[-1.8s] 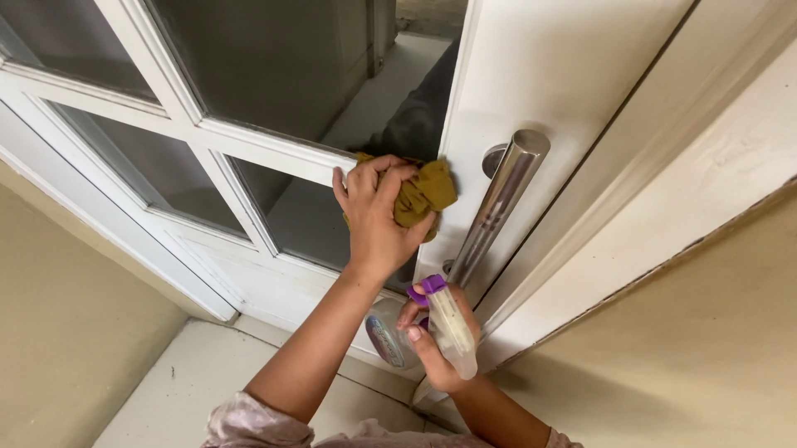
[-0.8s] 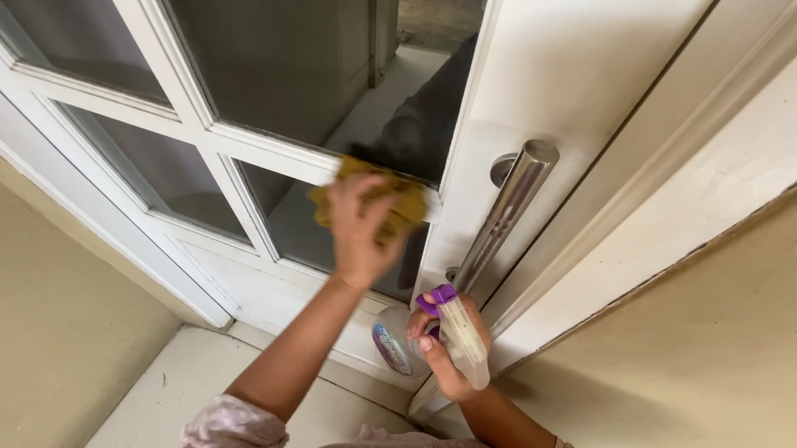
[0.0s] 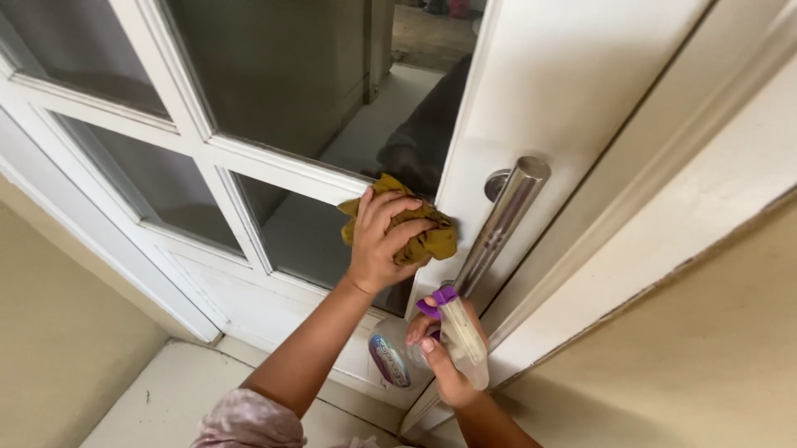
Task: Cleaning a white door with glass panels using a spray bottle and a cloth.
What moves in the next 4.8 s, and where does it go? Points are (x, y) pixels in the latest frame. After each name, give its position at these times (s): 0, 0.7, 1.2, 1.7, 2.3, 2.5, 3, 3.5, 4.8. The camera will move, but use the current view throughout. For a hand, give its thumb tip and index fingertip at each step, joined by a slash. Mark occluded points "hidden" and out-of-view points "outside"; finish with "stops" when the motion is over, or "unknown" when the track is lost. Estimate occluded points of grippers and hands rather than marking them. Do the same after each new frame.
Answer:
mustard yellow cloth: (401, 224) (324, 193) (391, 218) (393, 214) (373, 211) (323, 187) (296, 158) (305, 169) (293, 183)
clear spray bottle with purple nozzle: (433, 342) (409, 316) (412, 319) (423, 333) (392, 322) (400, 323) (398, 327) (416, 318) (393, 303)
left hand: (429, 249)/(421, 224) (352, 212)/(334, 188) (422, 240)/(416, 212) (424, 232)/(407, 213) (404, 226)/(385, 211) (355, 198)/(328, 181) (319, 167)/(296, 157) (326, 177)/(303, 155) (314, 192)/(287, 166)
right hand: (423, 337)/(430, 300) (401, 295)/(412, 273) (413, 314)/(422, 278) (419, 324)/(422, 291) (390, 315)/(395, 283) (400, 313)/(405, 283) (393, 321)/(397, 291) (416, 311)/(422, 280) (390, 292)/(393, 265)

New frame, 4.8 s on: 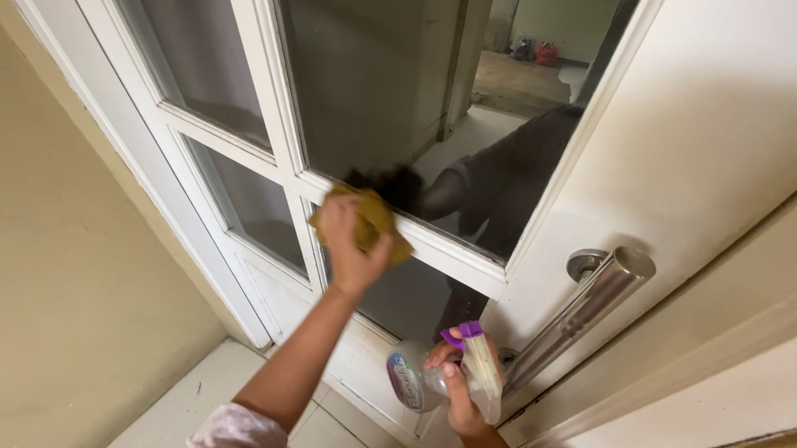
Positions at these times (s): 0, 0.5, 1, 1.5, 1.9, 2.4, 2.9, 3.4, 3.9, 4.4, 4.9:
mustard yellow cloth: (367, 224) (340, 203) (383, 220) (447, 250) (441, 315) (464, 320) (476, 307) (479, 312) (485, 310) (456, 336) (449, 343)
clear spray bottle with purple nozzle: (448, 373) (466, 395) (504, 416) (502, 407) (491, 407) (508, 424) (536, 445) (498, 444) (469, 426) stops
left hand: (386, 235)/(365, 207) (358, 210)/(329, 178) (403, 234)/(379, 195) (475, 276)/(456, 251) (459, 336)/(448, 310) (482, 335)/(461, 299) (477, 316)/(479, 291) (483, 318)/(471, 291) (486, 315)/(477, 292) (460, 345)/(455, 321) (463, 355)/(448, 332)
right hand: (447, 361)/(454, 330) (458, 389)/(466, 356) (492, 406)/(505, 377) (487, 398)/(498, 368) (475, 397)/(483, 369) (488, 421)/(500, 388) outside/(536, 418) (481, 435)/(487, 402) (448, 416)/(467, 387) (446, 410)/(463, 385) (442, 416)/(459, 387)

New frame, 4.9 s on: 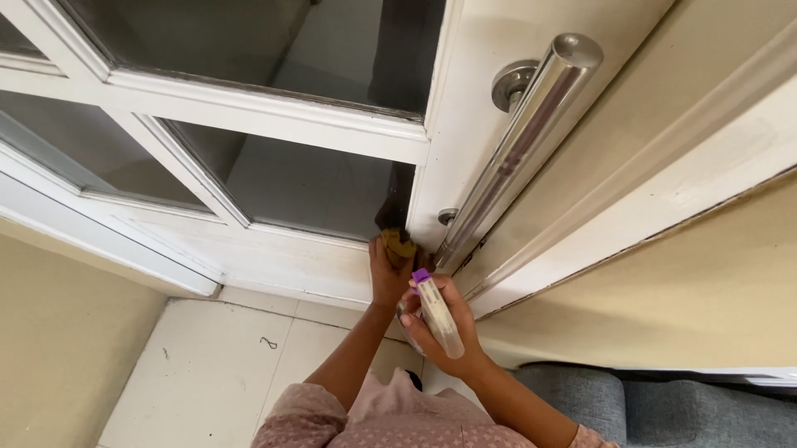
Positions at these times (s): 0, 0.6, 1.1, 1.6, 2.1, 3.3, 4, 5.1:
mustard yellow cloth: (397, 246) (416, 242) (416, 246) (421, 224) (403, 213) (370, 255) (319, 255) (313, 242)
clear spray bottle with purple nozzle: (430, 316) (444, 310) (440, 307) (431, 312) (425, 311) (432, 307) (445, 314) (418, 302)
left hand: (415, 252)/(393, 236) (415, 252)/(407, 228) (416, 256)/(409, 235) (422, 232)/(411, 206) (398, 226)/(392, 197) (386, 263)/(376, 247) (358, 271)/(347, 254) (336, 259)/(337, 242)
right hand: (405, 319)/(413, 287) (418, 310)/(425, 284) (417, 308)/(422, 280) (410, 313)/(414, 285) (403, 313)/(406, 284) (409, 310)/(408, 284) (424, 317)/(424, 294) (396, 293)/(400, 278)

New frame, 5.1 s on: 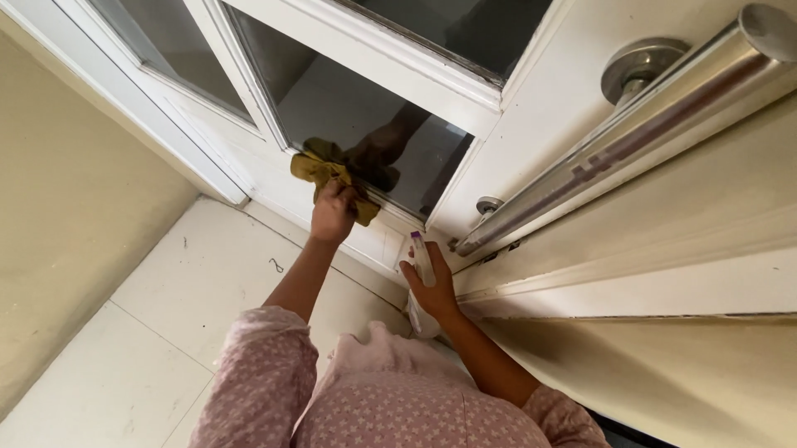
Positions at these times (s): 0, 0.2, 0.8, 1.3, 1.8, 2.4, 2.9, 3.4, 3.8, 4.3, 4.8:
mustard yellow cloth: (334, 184) (374, 207) (382, 216) (385, 216) (377, 214) (373, 213) (368, 209) (359, 207) (329, 195) (310, 187) (313, 190)
clear spray bottle with purple nozzle: (421, 280) (415, 274) (422, 289) (420, 290) (416, 277) (410, 275) (400, 268) (379, 255) (369, 254) (376, 247) (378, 247)
left hand: (352, 208)/(358, 192) (388, 234)/(397, 221) (394, 240)/(397, 220) (402, 245)/(407, 226) (406, 243)/(408, 229) (397, 239)/(402, 223) (398, 237)/(398, 217) (383, 234)/(386, 218) (354, 219)/(355, 204) (332, 206)/(328, 186) (342, 210)/(333, 185)
right hand: (402, 263)/(410, 249) (397, 254)/(406, 246) (405, 275)/(410, 259) (402, 278)/(407, 259) (400, 267)/(408, 243) (394, 264)/(400, 244) (384, 257)/(391, 236) (362, 243)/(370, 219) (353, 243)/(357, 221) (359, 236)/(362, 218) (360, 237)/(364, 218)

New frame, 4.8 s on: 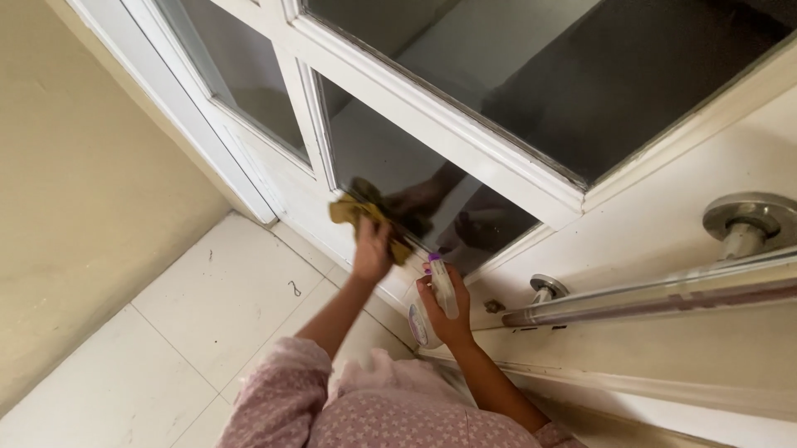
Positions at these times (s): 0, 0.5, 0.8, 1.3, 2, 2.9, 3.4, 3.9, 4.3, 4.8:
mustard yellow cloth: (370, 225) (372, 223) (440, 270) (421, 237) (450, 262) (505, 235) (481, 275) (474, 254) (394, 193) (384, 169)
clear spray bottle with purple nozzle: (436, 297) (468, 336) (486, 335) (497, 359) (504, 379) (515, 395) (510, 410) (502, 408) (477, 373) (483, 338)
left hand: (394, 248)/(390, 223) (390, 243)/(383, 220) (466, 302)/(470, 280) (425, 238)/(416, 214) (455, 270)/(449, 239) (520, 254)/(528, 238) (485, 291)/(492, 267) (483, 266)/(482, 239) (398, 194)/(369, 168) (392, 172)/(367, 143)
right hand: (420, 284)/(426, 267) (452, 319)/(461, 300) (466, 328)/(474, 308) (482, 347)/(491, 324) (484, 366)/(491, 340) (494, 379)/(500, 353) (487, 394)/(494, 368) (483, 387)/(493, 364) (458, 354)/(466, 332) (467, 320)/(477, 297)

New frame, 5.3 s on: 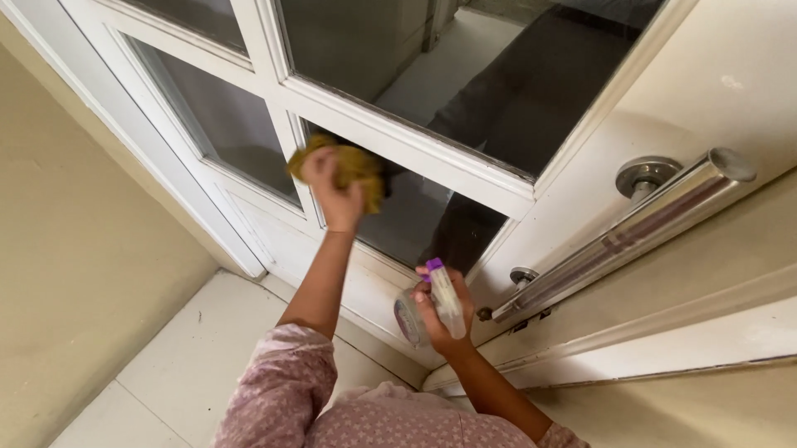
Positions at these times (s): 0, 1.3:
mustard yellow cloth: (341, 172) (430, 284)
clear spray bottle with purple nozzle: (433, 307) (469, 358)
left hand: (350, 180)/(339, 153) (439, 294)/(448, 283)
right hand: (418, 291)/(425, 270) (455, 343)/(461, 323)

